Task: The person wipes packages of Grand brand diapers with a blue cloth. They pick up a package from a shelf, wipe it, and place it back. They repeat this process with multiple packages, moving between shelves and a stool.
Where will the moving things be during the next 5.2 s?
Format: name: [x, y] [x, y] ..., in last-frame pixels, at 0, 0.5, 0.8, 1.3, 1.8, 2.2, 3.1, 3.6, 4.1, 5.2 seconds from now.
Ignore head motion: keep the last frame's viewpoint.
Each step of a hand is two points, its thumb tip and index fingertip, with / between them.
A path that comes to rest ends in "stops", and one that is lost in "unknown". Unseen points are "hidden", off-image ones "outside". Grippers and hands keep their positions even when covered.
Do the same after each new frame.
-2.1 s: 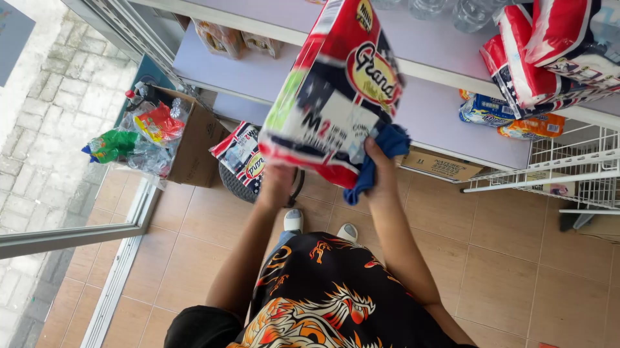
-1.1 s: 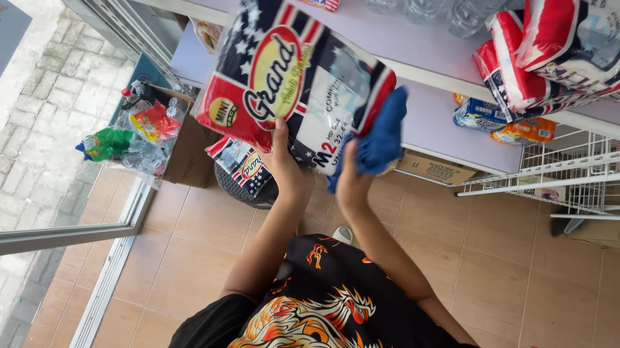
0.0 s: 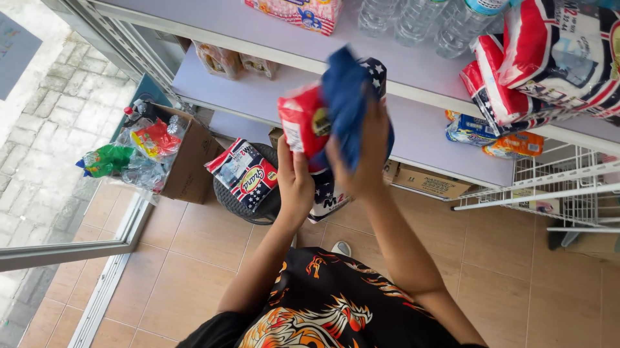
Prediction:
blue cloth: [345, 102] [392, 145] [378, 152] [337, 156] [318, 128] [295, 121] [340, 114] [341, 171] [393, 189] [534, 108]
red and navy Grand diaper pack: [325, 135] [329, 141] [325, 134] [332, 136] [329, 140] [336, 155] [330, 168] [293, 109] [340, 159] [445, 86]
left hand: [297, 151]/[296, 127] [268, 137]/[282, 117] [272, 115]/[269, 107] [308, 156]/[319, 140] [278, 141]/[303, 139] [270, 146]/[294, 133] [324, 176]/[323, 136] [239, 144]/[263, 119] [282, 152]/[298, 139] [367, 89]/[376, 67]
right hand: [321, 135]/[353, 88] [363, 144]/[369, 130] [333, 151]/[351, 132] [318, 177]/[332, 135] [313, 169]/[314, 111] [283, 166]/[280, 110] [335, 146]/[333, 94] [328, 199]/[350, 156] [373, 201]/[371, 165] [523, 81]/[547, 43]

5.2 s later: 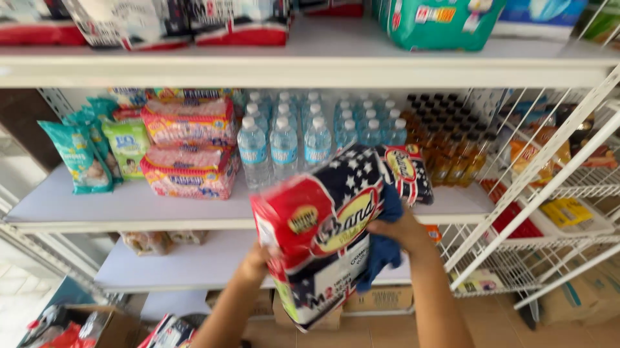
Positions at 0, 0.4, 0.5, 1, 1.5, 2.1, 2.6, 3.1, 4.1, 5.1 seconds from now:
blue cloth: [383, 242] outside outside outside outside outside [427, 225] outside [356, 238] [429, 272]
red and navy Grand diaper pack: [327, 235] outside outside outside outside outside hidden hidden hidden hidden
red and navy Grand diaper pack: [407, 174] [407, 174] [407, 174] [407, 174] [407, 174] [407, 174] [407, 174] [399, 160] [313, 251] [375, 305]
left hand: [276, 248]/[280, 228] outside outside outside [299, 2]/outside outside [348, 168]/[341, 151] [370, 163]/[358, 174] [290, 275]/[286, 244] [355, 318]/[358, 307]
right hand: [362, 229]/[372, 197] outside outside outside outside outside [411, 199]/[417, 195] outside [348, 263]/[360, 236] [426, 285]/[428, 274]

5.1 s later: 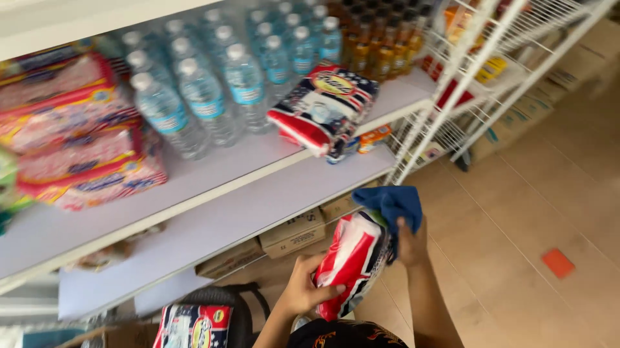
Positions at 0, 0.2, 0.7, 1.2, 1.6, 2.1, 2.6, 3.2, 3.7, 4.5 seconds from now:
blue cloth: [392, 208] [441, 217] [483, 337] outside outside outside outside outside outside [479, 346]
red and navy Grand diaper pack: [353, 263] [377, 260] [428, 284] outside outside [478, 305] outside outside [480, 343] outside
left hand: [340, 290]/[338, 276] [347, 283]/[351, 269] [376, 306]/[377, 275] outside outside/[482, 327] [449, 342]/[446, 315] outside/[468, 310] [463, 313]/[474, 311] [448, 304]/[454, 306] [444, 308]/[456, 322]
right hand: [394, 223]/[391, 208] [444, 225]/[437, 213] [515, 336]/[482, 306] outside outside outside outside outside/[502, 347] outside [458, 339]/[506, 333]

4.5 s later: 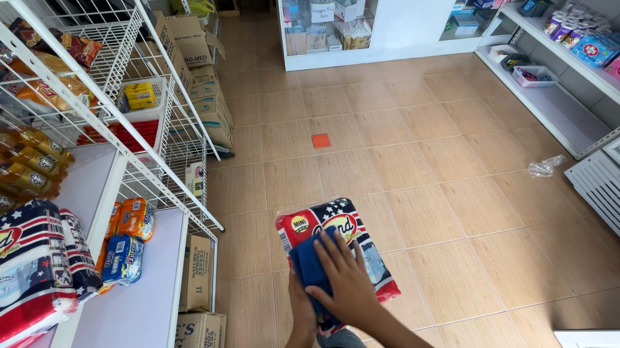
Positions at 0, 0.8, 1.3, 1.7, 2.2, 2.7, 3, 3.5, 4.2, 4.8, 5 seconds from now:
blue cloth: [315, 271] [334, 217] [321, 241] [357, 241] [358, 240] [328, 252] [300, 296] [317, 278] [360, 287] [317, 293] [312, 283]
red and navy Grand diaper pack: [336, 261] [337, 275] [286, 243] [316, 259] [313, 244] [301, 271] [290, 269] [281, 266] [299, 280] [285, 265] [293, 254]
left hand: [290, 274]/[307, 266] [312, 275]/[317, 263] [258, 276]/[274, 266] [281, 284]/[292, 268] [297, 279]/[274, 253] [271, 279]/[286, 262] [261, 282]/[271, 269] [247, 281]/[260, 265] [240, 284]/[252, 274] [289, 287]/[261, 261] [275, 280]/[274, 259]
right hand: [305, 285]/[313, 244] [324, 224]/[334, 202] [309, 264]/[317, 230] [358, 242]/[351, 221] [333, 267]/[350, 232] [322, 277]/[327, 229] [302, 310]/[298, 279] [315, 304]/[317, 264] [350, 300]/[335, 264] [306, 310]/[317, 277] [305, 302]/[313, 265]

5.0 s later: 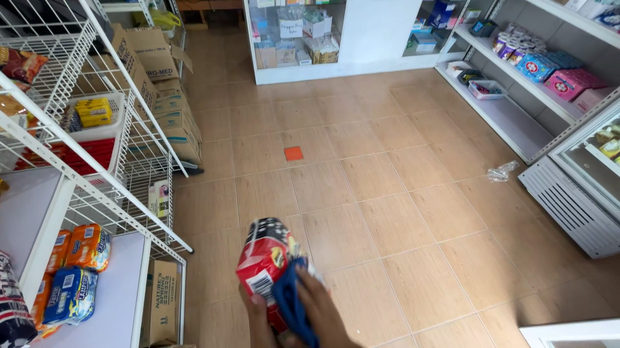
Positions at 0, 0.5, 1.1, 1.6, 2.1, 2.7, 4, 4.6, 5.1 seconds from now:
blue cloth: [292, 300] [283, 304] [346, 300] [365, 284] [336, 303] [241, 270] hidden hidden outside
red and navy Grand diaper pack: [271, 271] [279, 280] [281, 295] [303, 286] [277, 298] [162, 303] hidden hidden hidden
left hand: [253, 300]/[252, 278] [232, 298]/[250, 283] [215, 295]/[249, 292] [281, 289]/[267, 273] [258, 322]/[226, 291] outside unknown
right hand: [285, 321]/[292, 281] [284, 327]/[281, 287] [331, 323]/[324, 288] [341, 304]/[349, 272] [317, 322]/[314, 293] [224, 288]/[217, 256] unknown

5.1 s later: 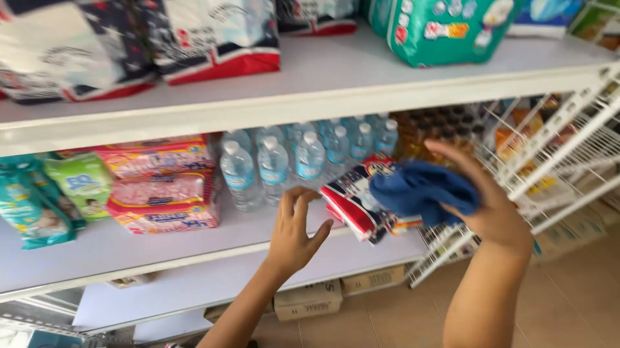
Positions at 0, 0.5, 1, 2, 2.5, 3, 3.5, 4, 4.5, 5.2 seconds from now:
blue cloth: [423, 191] outside outside outside outside outside outside outside outside outside
red and navy Grand diaper pack: [360, 195] [373, 191] [382, 250] outside outside outside outside outside outside outside
left hand: [328, 222]/[317, 195] [356, 214]/[348, 217] [352, 273]/[352, 245] outside outside outside outside outside outside outside
right hand: [441, 209]/[430, 150] outside outside outside outside outside outside outside outside outside

